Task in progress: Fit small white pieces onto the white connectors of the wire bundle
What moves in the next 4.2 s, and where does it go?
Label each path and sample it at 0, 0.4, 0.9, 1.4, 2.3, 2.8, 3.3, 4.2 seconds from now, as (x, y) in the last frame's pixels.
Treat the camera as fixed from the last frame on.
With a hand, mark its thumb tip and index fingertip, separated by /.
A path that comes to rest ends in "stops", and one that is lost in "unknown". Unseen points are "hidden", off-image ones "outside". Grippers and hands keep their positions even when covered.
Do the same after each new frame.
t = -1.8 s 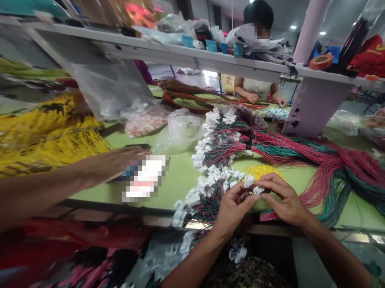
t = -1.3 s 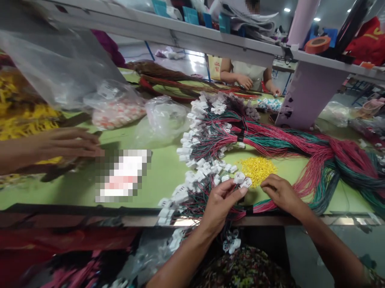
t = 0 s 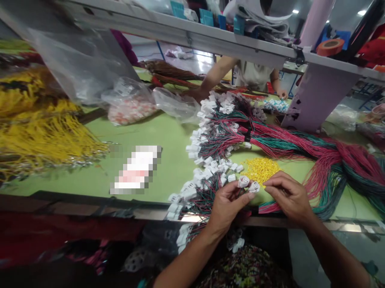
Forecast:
left hand: (256, 194)/(252, 185) (257, 199)/(254, 189) (255, 198)/(253, 191) (256, 197)/(255, 192) (257, 193)/(260, 195) (263, 209)/(265, 200) (263, 199)/(261, 192) (260, 200)/(262, 193)
right hand: (266, 187)/(263, 188) (266, 195)/(255, 194) (262, 191)/(257, 194) (259, 192)/(258, 186) (265, 220)/(265, 208) (271, 204)/(266, 197) (287, 175)/(286, 176) (272, 200)/(263, 197)

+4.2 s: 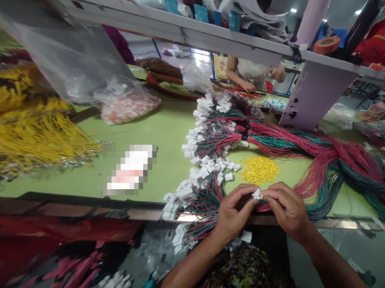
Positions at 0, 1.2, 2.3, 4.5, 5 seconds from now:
red and green wire bundle with white connectors: (206, 200) (206, 200) (216, 212) (234, 193) (220, 192)
left hand: (256, 198)/(259, 191) (256, 199)/(260, 193) (149, 221)/(163, 216) (236, 206)/(238, 175) (248, 184)/(244, 179)
right hand: (268, 198)/(259, 196) (260, 193)/(263, 192) (248, 215)/(246, 212) unknown

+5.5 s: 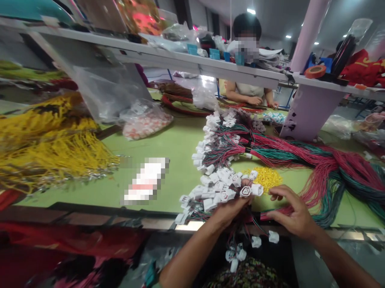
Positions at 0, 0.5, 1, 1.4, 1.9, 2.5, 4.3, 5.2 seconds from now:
red and green wire bundle with white connectors: (225, 200) (222, 200) (226, 198) (221, 196) (220, 202) (218, 211) (225, 218) (225, 203)
right hand: (267, 214)/(268, 196) (266, 197)/(257, 191) (264, 203)/(259, 198) (292, 181)/(292, 181) (278, 184)/(277, 185) (263, 200)/(254, 198) (263, 199)/(263, 188) (262, 201)/(257, 195)

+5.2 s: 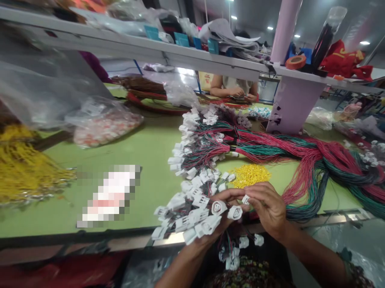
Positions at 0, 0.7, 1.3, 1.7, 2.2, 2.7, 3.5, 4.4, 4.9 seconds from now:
red and green wire bundle with white connectors: (208, 210) (202, 209) (201, 211) (201, 211) (200, 216) (200, 223) (203, 225) (199, 214) (202, 221)
left hand: (249, 209)/(246, 196) (240, 196)/(238, 192) (239, 196)/(239, 192) (240, 196)/(239, 192) (240, 201)/(238, 193) (240, 205)/(241, 198) (241, 206)/(244, 200) (234, 189)/(237, 192) (237, 200)/(234, 187)
right hand: (249, 201)/(242, 196) (278, 170)/(275, 171) (276, 171)/(274, 174) (277, 169)/(276, 171) (266, 178)/(266, 179) (252, 202)/(241, 200) (246, 201)/(247, 200) (259, 270)/(256, 267) (234, 201)/(234, 197)

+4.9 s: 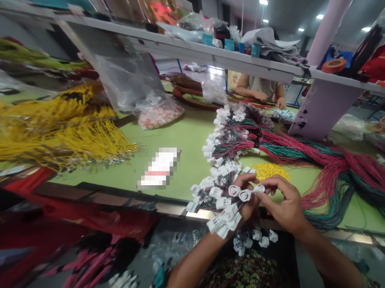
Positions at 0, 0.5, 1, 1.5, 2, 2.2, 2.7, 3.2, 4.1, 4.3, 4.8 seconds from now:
red and green wire bundle with white connectors: (229, 203) (227, 196) (225, 196) (224, 197) (224, 197) (224, 199) (224, 202) (224, 202) (224, 203) (225, 202) (224, 197)
left hand: (260, 193)/(257, 181) (253, 187)/(252, 182) (252, 186)/(249, 183) (252, 188)/(249, 184) (252, 189)/(249, 184) (252, 192)/(251, 186) (256, 195)/(255, 189) (255, 195)/(256, 191) (255, 195)/(257, 189) (260, 196)/(260, 190) (255, 181)/(258, 187)
right hand: (257, 193)/(258, 189) (272, 185)/(271, 187) (269, 196)/(266, 198) (265, 195)/(263, 198) (263, 194)/(260, 196) (267, 189)/(262, 190) (267, 195)/(259, 193) (263, 192)/(260, 193) (260, 189)/(261, 189) (261, 193)/(261, 189) (265, 270)/(272, 266)

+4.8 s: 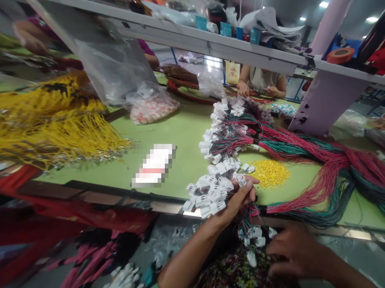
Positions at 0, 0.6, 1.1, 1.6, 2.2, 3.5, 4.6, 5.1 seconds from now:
red and green wire bundle with white connectors: (223, 195) (223, 196) (224, 196) (223, 198) (222, 202) (224, 204) (227, 201) (226, 195)
left hand: (255, 179)/(258, 185) (263, 188)/(258, 181) (258, 184)/(257, 180) (258, 190)/(259, 182) (259, 195)/(263, 187) (262, 194)/(264, 187) (268, 195)/(268, 184) (264, 188)/(261, 178)
right hand: (265, 269)/(271, 264) (262, 184)/(260, 184) (278, 189)/(275, 190) (273, 188)/(270, 189) (270, 195)/(262, 193) (261, 193)/(261, 185) (265, 188)/(262, 183) (279, 186)/(278, 189)

